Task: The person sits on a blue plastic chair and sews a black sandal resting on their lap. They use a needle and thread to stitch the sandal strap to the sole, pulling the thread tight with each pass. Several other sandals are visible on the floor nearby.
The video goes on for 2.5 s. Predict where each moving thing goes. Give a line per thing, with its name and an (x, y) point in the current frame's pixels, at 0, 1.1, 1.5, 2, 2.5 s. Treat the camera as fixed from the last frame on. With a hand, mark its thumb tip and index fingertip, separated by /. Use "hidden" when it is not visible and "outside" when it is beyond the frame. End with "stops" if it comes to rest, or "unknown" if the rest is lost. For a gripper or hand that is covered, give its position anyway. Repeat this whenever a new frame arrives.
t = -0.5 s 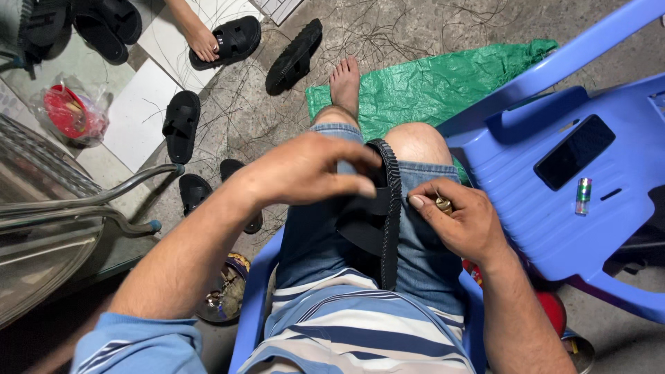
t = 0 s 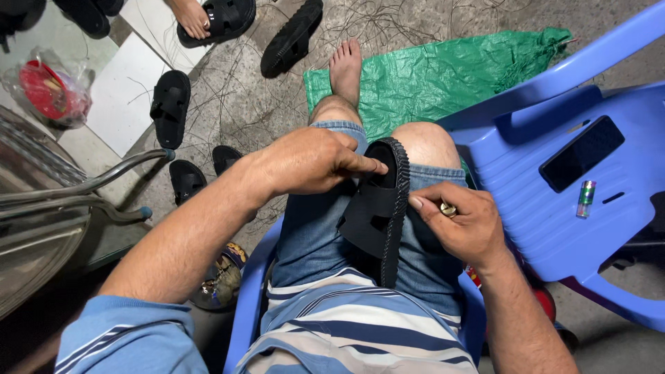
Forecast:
black sandal: (378, 211) (385, 220) (391, 228) (388, 231) (384, 220)
left hand: (359, 178)/(384, 168) (395, 225)/(384, 202) (390, 221)/(392, 193) (365, 187)/(371, 182) (377, 192)/(380, 175)
right hand: (414, 200)/(409, 194) (435, 230)/(406, 201) (416, 225)/(416, 210) (419, 226)/(415, 203) (413, 224)/(407, 202)

